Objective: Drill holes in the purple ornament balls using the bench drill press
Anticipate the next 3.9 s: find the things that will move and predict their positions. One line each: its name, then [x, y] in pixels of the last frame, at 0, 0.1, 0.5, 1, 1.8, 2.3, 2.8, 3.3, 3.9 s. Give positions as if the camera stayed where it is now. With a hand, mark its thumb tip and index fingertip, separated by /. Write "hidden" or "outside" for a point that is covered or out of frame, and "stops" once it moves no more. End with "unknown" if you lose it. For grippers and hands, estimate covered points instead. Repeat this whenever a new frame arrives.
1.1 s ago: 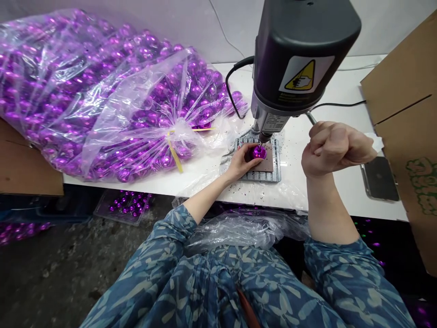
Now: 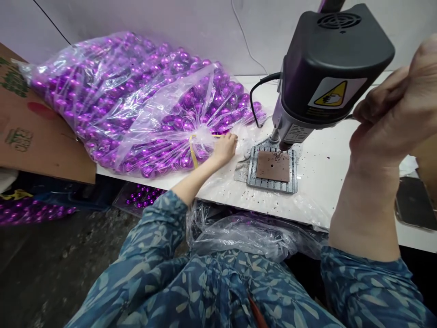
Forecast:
shiny purple ornament ball: hidden hidden [248, 144] [266, 154] [271, 157] [274, 163] stops
metal drill press lever: [352, 117] [350, 116] [350, 118] [349, 121] [349, 122] [349, 123] [342, 129] [336, 133] [341, 129]
left hand: [237, 143]/[238, 143] [232, 134]/[232, 129] [249, 142]/[249, 134] [266, 150]/[263, 145] [273, 166]/[271, 152] [275, 173]/[273, 155] stops
right hand: outside/[392, 96] outside/[390, 97] outside/[407, 102] outside/[407, 101] outside/[404, 102] outside/[406, 103] [417, 100]/[385, 141] [371, 138]/[367, 160] [395, 110]/[377, 146]

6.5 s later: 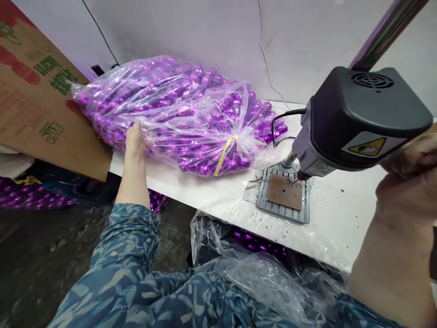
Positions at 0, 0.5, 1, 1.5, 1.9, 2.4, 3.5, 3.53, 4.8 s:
shiny purple ornament ball: hidden hidden hidden hidden hidden hidden [258, 180] [259, 181] [286, 188]
left hand: [133, 108]/[141, 116] [204, 140]/[194, 137] [177, 111]/[182, 117] [249, 165]/[262, 153] [241, 171]/[241, 175] [248, 163]/[250, 155] [253, 170]/[262, 171] [255, 172]/[262, 172] [287, 196]/[288, 180]

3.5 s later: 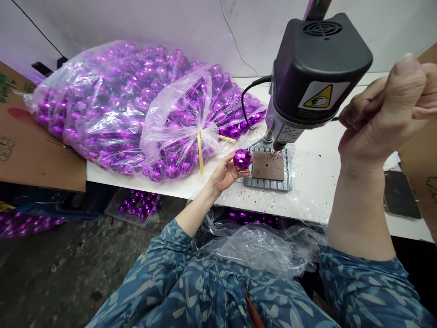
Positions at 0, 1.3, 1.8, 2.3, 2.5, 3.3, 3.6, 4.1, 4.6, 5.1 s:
shiny purple ornament ball: [242, 159] [269, 162] [270, 162] [270, 163] [270, 163] [262, 172] [251, 222] hidden hidden hidden
shiny purple ornament ball: hidden hidden hidden hidden hidden hidden hidden [236, 135] [257, 156] [264, 158]
metal drill press lever: [336, 118] [336, 121] [331, 126] [326, 131] [324, 132] [335, 122] stops
left hand: [236, 151]/[245, 151] [271, 169]/[271, 154] [273, 170]/[271, 156] [273, 170]/[271, 156] [273, 170]/[271, 156] [271, 180]/[263, 168] [259, 216]/[253, 204] [244, 140]/[238, 130] [261, 158]/[256, 149] [268, 166]/[265, 147]
right hand: [415, 59]/[388, 106] [416, 63]/[386, 107] [398, 94]/[375, 133] [361, 133]/[358, 155] [346, 143]/[350, 159] [412, 65]/[383, 110] [411, 66]/[384, 111] [408, 64]/[382, 113] [410, 65]/[389, 107] [409, 68]/[384, 110]

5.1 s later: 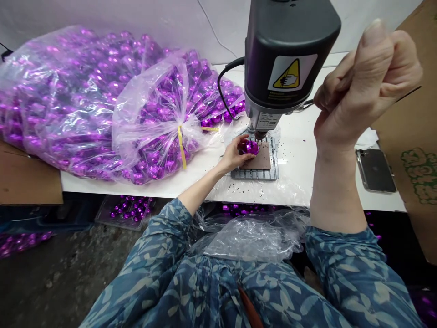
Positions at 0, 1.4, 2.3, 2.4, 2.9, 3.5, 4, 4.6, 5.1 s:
shiny purple ornament ball: [251, 148] [256, 152] [257, 152] [257, 152] [252, 217] hidden hidden hidden hidden
shiny purple ornament ball: hidden hidden hidden hidden hidden [229, 117] [233, 146] [253, 150] [256, 152]
metal drill press lever: [311, 101] [305, 110] [302, 117] [305, 111] [310, 100] [312, 97] [309, 100] [310, 102] [309, 104]
left hand: [255, 156]/[250, 137] [259, 161]/[256, 144] [259, 161]/[256, 144] [259, 160]/[255, 144] [248, 209]/[242, 198] [231, 123]/[235, 113] [231, 141]/[231, 138] [256, 155]/[252, 143] [260, 158]/[256, 144]
right hand: [379, 27]/[358, 84] [359, 83]/[345, 125] [317, 128]/[320, 143] [336, 100]/[330, 129] [378, 14]/[360, 76] [378, 17]/[357, 84] [378, 18]/[365, 80] [383, 25]/[360, 82] [375, 43]/[350, 96]

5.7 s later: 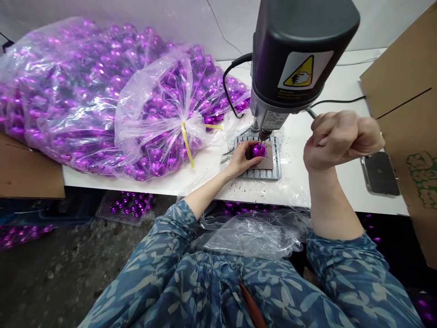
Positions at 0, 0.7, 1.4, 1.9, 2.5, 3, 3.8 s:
shiny purple ornament ball: hidden hidden hidden hidden [216, 129] [235, 142] [253, 145]
large clear bag of purple balls: [119, 100] [119, 100] [119, 100] [119, 100] [113, 107] stops
metal drill press lever: [311, 113] [317, 103] [320, 101] [319, 102] stops
left hand: [264, 158]/[258, 144] [264, 161]/[256, 149] [211, 124]/[214, 115] [214, 136]/[218, 124] [214, 121]/[218, 118] [233, 136]/[237, 137] [254, 149]/[252, 135]
right hand: [342, 120]/[342, 139] [393, 45]/[365, 100] [392, 28]/[360, 94] [393, 29]/[362, 92] [401, 21]/[360, 91] [406, 30]/[361, 87] [404, 36]/[356, 90]

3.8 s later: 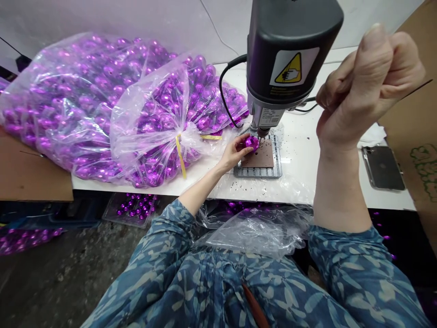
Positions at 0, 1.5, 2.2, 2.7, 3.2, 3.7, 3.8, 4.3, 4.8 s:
shiny purple ornament ball: [251, 143] [257, 148] [257, 150] [254, 152] [243, 221] hidden hidden hidden hidden
shiny purple ornament ball: hidden hidden hidden hidden hidden [230, 131] [237, 138] [243, 147] [246, 144]
metal drill press lever: [312, 99] [307, 107] [306, 111] [313, 94] stops
left hand: [254, 148]/[252, 134] [264, 156]/[256, 144] [264, 156]/[256, 143] [262, 155]/[253, 145] [233, 144]/[234, 145] [232, 131]/[228, 125] [237, 135]/[234, 131] [239, 139]/[243, 137] [252, 150]/[249, 137]
right hand: [384, 28]/[348, 84] [345, 99]/[342, 129] [322, 126]/[320, 141] outside/[353, 77] outside/[361, 62] outside/[362, 61] outside/[366, 60] outside/[364, 65] [406, 1]/[365, 63]

